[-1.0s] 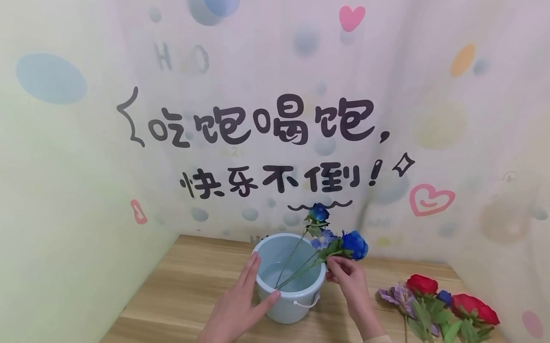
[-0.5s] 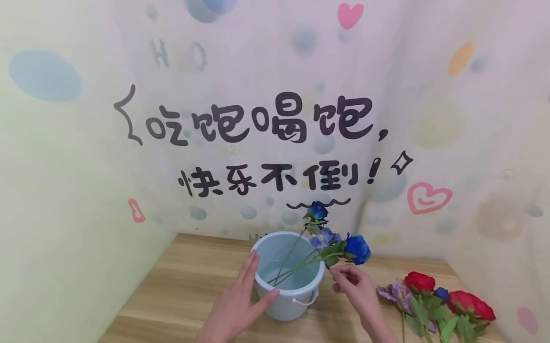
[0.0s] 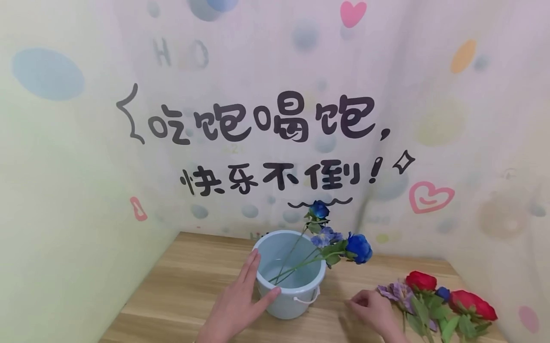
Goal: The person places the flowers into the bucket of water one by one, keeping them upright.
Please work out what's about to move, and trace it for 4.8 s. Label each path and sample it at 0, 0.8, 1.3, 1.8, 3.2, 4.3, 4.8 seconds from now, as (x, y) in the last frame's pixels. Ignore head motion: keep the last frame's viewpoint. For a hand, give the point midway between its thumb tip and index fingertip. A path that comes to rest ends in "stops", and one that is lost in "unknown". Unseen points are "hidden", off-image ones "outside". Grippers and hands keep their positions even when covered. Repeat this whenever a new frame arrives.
purple flower: (400, 294) hidden hidden hidden (434, 207) (352, 215) (328, 235)

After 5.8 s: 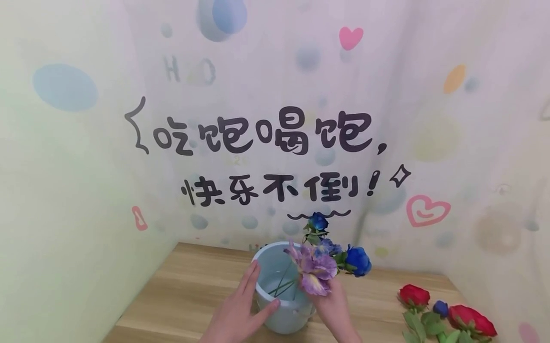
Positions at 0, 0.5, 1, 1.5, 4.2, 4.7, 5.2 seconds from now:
purple flower: (314, 269) (331, 268) (339, 267) (337, 265) (335, 289) stops
right hand: (300, 272) (318, 275) (324, 276) (324, 275) unknown

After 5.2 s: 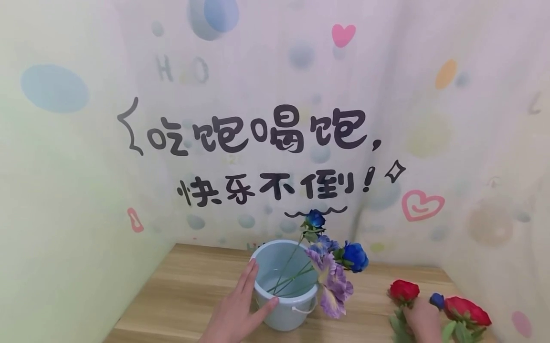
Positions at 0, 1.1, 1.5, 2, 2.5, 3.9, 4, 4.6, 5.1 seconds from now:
red rose: (403, 293) (413, 224) (439, 198) (477, 189) (426, 194) (328, 242) (329, 245) (349, 249) (354, 253)
right hand: (404, 312) (401, 237) (418, 213) (439, 204) (395, 209) (315, 259) (313, 261) (329, 260) (334, 264)

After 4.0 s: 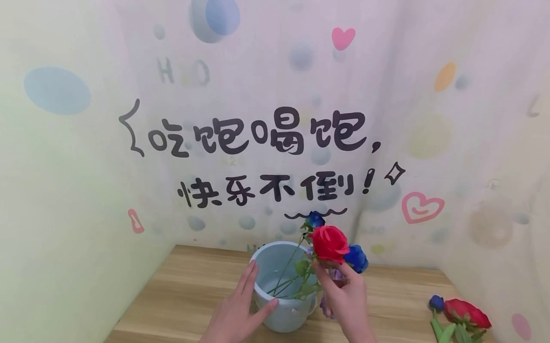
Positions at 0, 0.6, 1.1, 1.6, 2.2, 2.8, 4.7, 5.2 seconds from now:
red rose: (329, 246) (348, 251) (354, 254) (357, 255) (359, 254) stops
right hand: (313, 262) (329, 262) (334, 265) (337, 265) (338, 265) (341, 268) unknown

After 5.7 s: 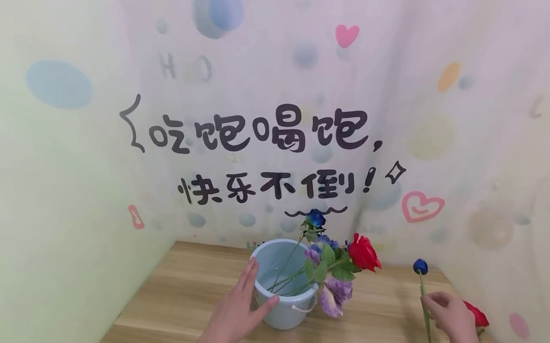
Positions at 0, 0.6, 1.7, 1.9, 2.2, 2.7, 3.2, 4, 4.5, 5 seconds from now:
blue tulip: hidden (428, 222) (412, 180) (401, 185) (375, 196) (346, 216) (332, 240) (343, 257) (348, 254) (348, 253)

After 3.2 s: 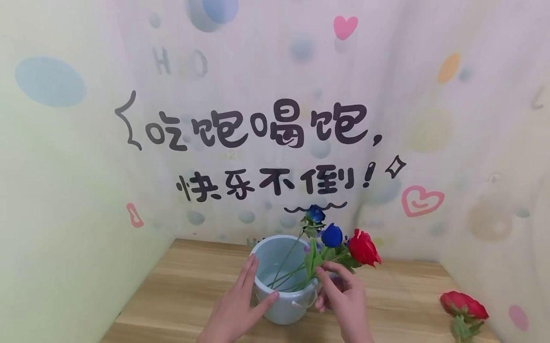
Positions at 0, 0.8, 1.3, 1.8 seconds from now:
blue tulip: (332, 236) (343, 253) (348, 250) (347, 249)
right hand: (316, 267) (315, 277) (320, 274) (325, 274)

